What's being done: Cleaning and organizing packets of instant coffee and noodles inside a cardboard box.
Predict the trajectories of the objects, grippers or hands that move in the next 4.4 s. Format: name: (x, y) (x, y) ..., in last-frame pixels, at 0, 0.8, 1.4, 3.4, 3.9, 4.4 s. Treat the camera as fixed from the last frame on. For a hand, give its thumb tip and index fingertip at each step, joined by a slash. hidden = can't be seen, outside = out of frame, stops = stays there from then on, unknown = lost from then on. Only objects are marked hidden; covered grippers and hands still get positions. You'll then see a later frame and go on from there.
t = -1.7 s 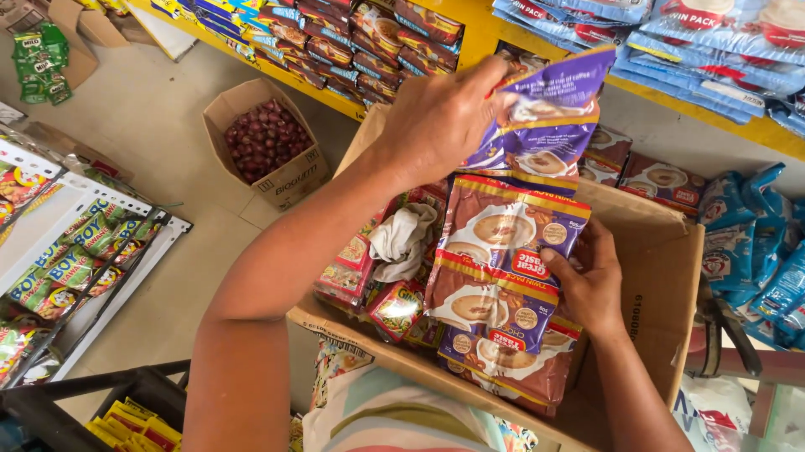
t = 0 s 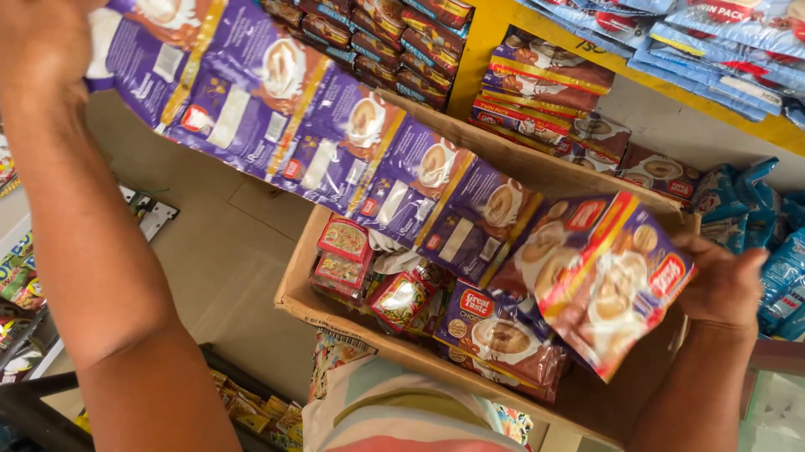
strip of purple and brown Great Taste coffee sachets: (409, 182) (403, 213) (440, 242) (472, 120) (497, 73) (351, 163)
right hand: (728, 259)/(678, 247) (659, 308)/(672, 296) (611, 300)/(616, 285) (446, 251)/(477, 194) (514, 211)/(529, 170) (601, 274)/(604, 278)

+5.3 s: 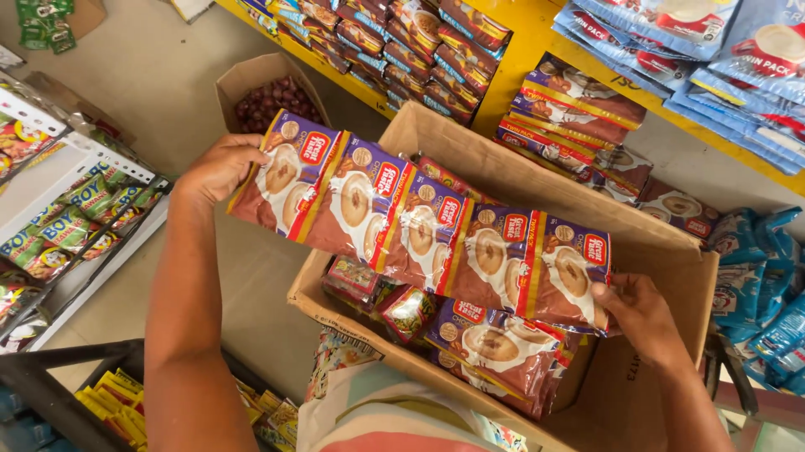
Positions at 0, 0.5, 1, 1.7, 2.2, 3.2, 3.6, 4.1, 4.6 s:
strip of purple and brown Great Taste coffee sachets: (425, 232) (482, 246) (632, 309) (536, 268) (537, 281) (629, 285) (554, 287) (578, 301) (610, 313)
left hand: (266, 157)/(276, 152) (302, 142)/(312, 130) (456, 244)/(469, 228) (438, 249)/(448, 235) (435, 246)/(439, 235) (414, 210)/(425, 191) (401, 231)/(410, 213) (396, 229)/(403, 212) (543, 350)/(579, 329)
right hand: (603, 284)/(605, 283) (717, 310)/(726, 298) (789, 314)/(798, 289) (568, 258)/(596, 215) (663, 308)/(693, 267) unknown

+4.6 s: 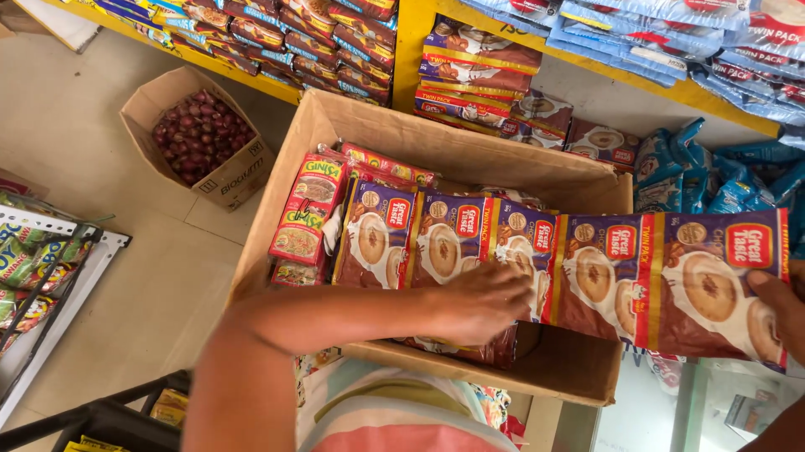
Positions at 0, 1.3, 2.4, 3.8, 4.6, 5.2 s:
strip of purple and brown Great Taste coffee sachets: (553, 270) (495, 245) (518, 242) (443, 221) (378, 127) (386, 148)
left hand: (494, 319)/(523, 291) (551, 242)/(569, 200) (549, 246)/(569, 201) (467, 323)/(431, 228) (315, 183)/(334, 155) (376, 214)/(383, 201)
right hand: (751, 275)/(756, 282) (651, 262)/(602, 224) (586, 276)/(595, 254) (528, 224)/(532, 172) (495, 216)/(424, 221) (484, 206)/(418, 168)

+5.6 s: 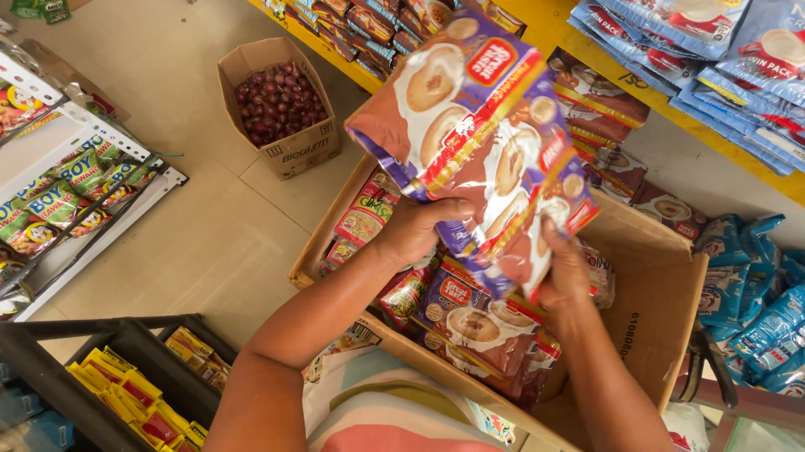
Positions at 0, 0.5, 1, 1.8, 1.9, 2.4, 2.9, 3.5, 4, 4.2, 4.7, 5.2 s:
strip of purple and brown Great Taste coffee sachets: (478, 151) (531, 224) (522, 213) (384, 122) (381, 122) (440, 135) (458, 201) (465, 209) (454, 206) (458, 204) (470, 193) (530, 199)
left hand: (465, 209)/(472, 196) (458, 342)/(455, 322) (540, 291)/(557, 208) (286, 17)/(305, 7) (270, 21)/(289, 11) (242, 52)/(257, 35) (327, 122)/(319, 105) (407, 237)/(439, 210) (414, 236)/(433, 214) (414, 237)/(429, 215) (425, 232)/(444, 195) (543, 289)/(540, 151)
right hand: (556, 222)/(538, 208) (603, 239)/(617, 209) (619, 233)/(597, 206) (490, 206)/(524, 207) (491, 200)/(529, 199) (637, 210)/(642, 193) (614, 263)/(620, 251) (609, 266)/(629, 254) (518, 191)/(519, 172) (472, 165)/(471, 148) (495, 132)/(493, 136) (726, 94)/(710, 113)

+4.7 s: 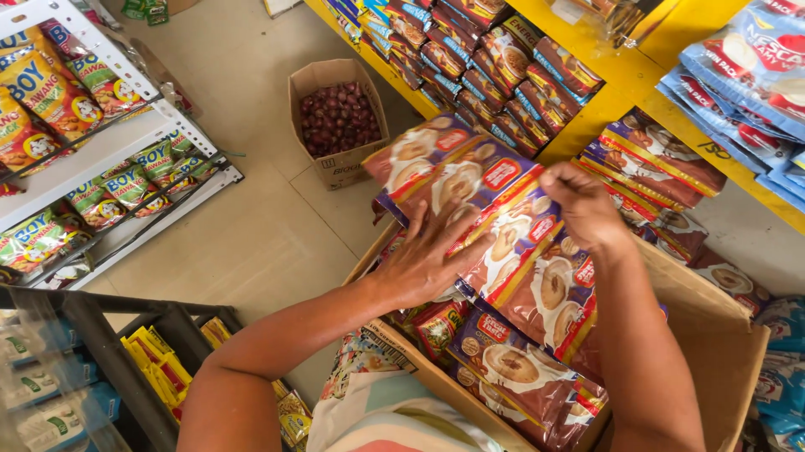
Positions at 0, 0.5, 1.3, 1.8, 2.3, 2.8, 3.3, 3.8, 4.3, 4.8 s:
strip of purple and brown Great Taste coffee sachets: (509, 239) (578, 263) (637, 321) (603, 294) (599, 298) (580, 295) (566, 290) (595, 309) (494, 255) (480, 263)
left hand: (457, 271)/(485, 239) (579, 361)/(597, 217) outside (734, 325)/(752, 309) (751, 335)/(761, 309) (611, 330)/(606, 336) (541, 374)/(584, 326) (549, 439)/(596, 362) (516, 420)/(537, 364) (447, 343)/(436, 322)
right hand: (545, 181)/(542, 185) outside/(793, 211) outside outside/(732, 346) outside/(765, 360) (735, 416)/(713, 373) (722, 429)/(735, 400) (766, 442)/(799, 377) (536, 286)/(558, 234) (517, 245)/(542, 236)

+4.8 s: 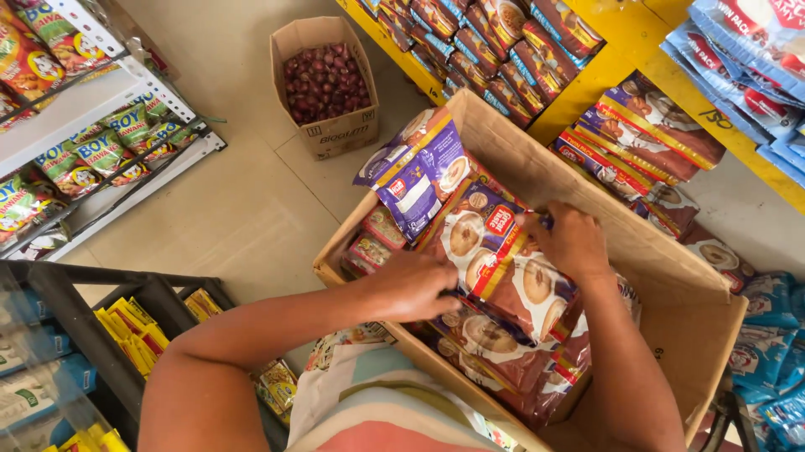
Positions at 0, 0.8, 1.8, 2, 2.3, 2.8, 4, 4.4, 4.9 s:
strip of purple and brown Great Taste coffee sachets: (484, 239) (484, 236) (501, 262) (495, 261) (499, 271) (615, 253) (624, 294) (583, 279) (553, 258)
left hand: (451, 318)/(439, 298) (486, 295)/(519, 267) (456, 268)/(471, 277) (434, 254)/(456, 267) (460, 246)/(473, 245) (571, 262)/(566, 178) (572, 299)/(577, 243) (554, 200)/(552, 182) (531, 177)/(525, 138)
right hand: (522, 220)/(548, 210) (551, 257)/(564, 229) (553, 258)/(567, 250) (544, 257)/(562, 246) (546, 282)/(564, 243) (642, 319)/(615, 252) (629, 356)/(675, 291) (591, 364)/(603, 276) (581, 275)/(577, 257)

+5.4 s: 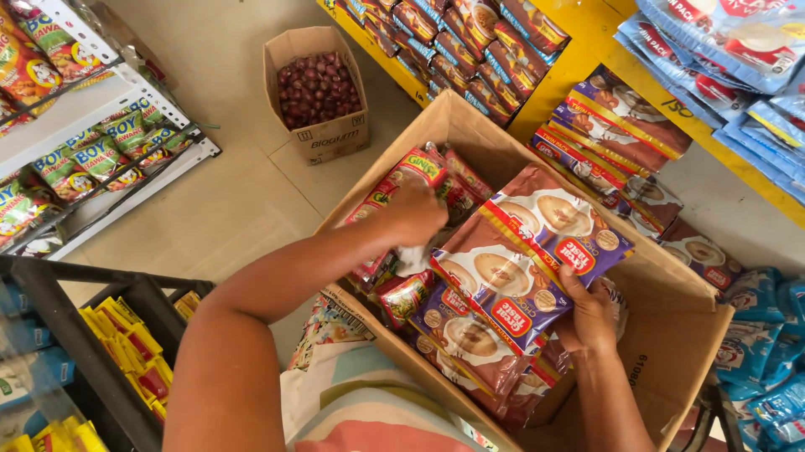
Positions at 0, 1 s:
strip of purple and brown Great Taste coffee sachets: (528, 254) (509, 255)
crumpled white cloth: (414, 251) (564, 210)
left hand: (423, 228)/(424, 226) (605, 266)/(620, 255)
right hand: (571, 267)/(569, 254) (554, 271)/(565, 250)

